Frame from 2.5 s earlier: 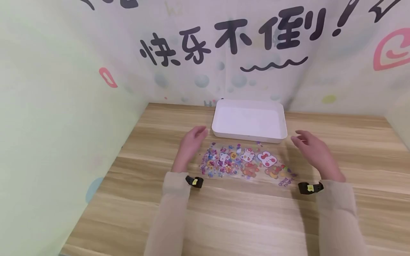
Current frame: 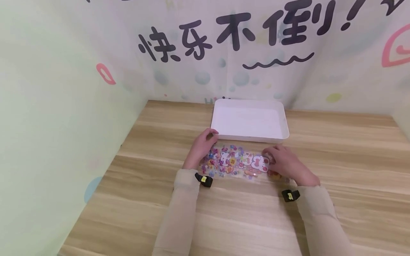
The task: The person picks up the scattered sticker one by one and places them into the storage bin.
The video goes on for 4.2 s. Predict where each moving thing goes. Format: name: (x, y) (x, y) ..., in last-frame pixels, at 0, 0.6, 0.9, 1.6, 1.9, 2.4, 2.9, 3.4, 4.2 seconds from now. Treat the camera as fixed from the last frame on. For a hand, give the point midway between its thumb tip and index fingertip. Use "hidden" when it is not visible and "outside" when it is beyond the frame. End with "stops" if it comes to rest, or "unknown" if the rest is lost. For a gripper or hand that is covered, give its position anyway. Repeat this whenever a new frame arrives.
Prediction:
right hand: (265, 160) (280, 165) (281, 168) (278, 168) (278, 167) (278, 164) (280, 161) (285, 157) (290, 155)

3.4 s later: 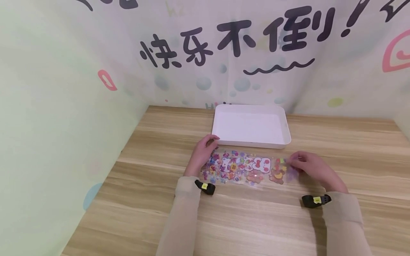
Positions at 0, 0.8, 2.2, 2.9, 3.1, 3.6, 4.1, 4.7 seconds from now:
clear sticker sheet with white rabbit and fruit: (263, 165) (267, 164) (271, 157) (265, 152) (263, 147) (261, 142) (258, 132) (251, 123)
right hand: (287, 162) (292, 159) (294, 150) (291, 147) (291, 144) (289, 141) (285, 132) (276, 123)

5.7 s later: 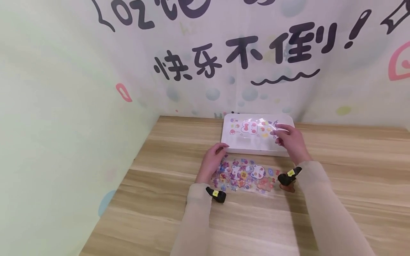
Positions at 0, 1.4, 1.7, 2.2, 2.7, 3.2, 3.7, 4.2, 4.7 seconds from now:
clear sticker sheet with white rabbit and fruit: (252, 127) (248, 136) stops
right hand: (274, 128) (269, 133) (268, 133) (267, 135) (269, 135) (269, 136) (271, 135) (272, 129) (275, 128)

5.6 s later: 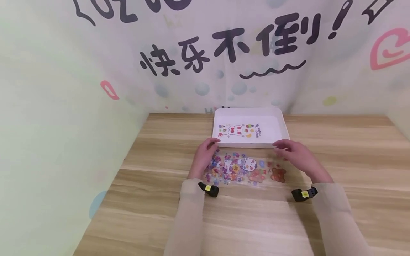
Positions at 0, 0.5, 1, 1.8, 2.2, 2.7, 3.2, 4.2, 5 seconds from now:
clear sticker sheet with white and brown bears: (259, 169) (259, 169) (259, 170) (260, 166) (259, 167) (256, 164) (260, 166) (261, 164) (268, 157)
right hand: (272, 148) (273, 166) (275, 175) (276, 171) (276, 163) (278, 162) (281, 160) (281, 158) (290, 153)

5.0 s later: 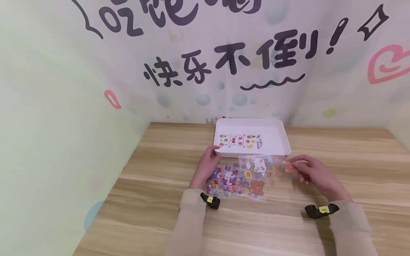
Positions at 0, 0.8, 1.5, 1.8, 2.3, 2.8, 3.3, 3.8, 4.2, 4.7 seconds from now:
clear sticker sheet with white and brown bears: (269, 167) (272, 162) (269, 157) (267, 153) (261, 145) (253, 137) (244, 134) (243, 134) (243, 137) (242, 139)
right hand: (291, 163) (295, 159) (291, 155) (289, 152) (283, 144) (275, 136) (266, 131) (265, 131) (264, 133) (261, 134)

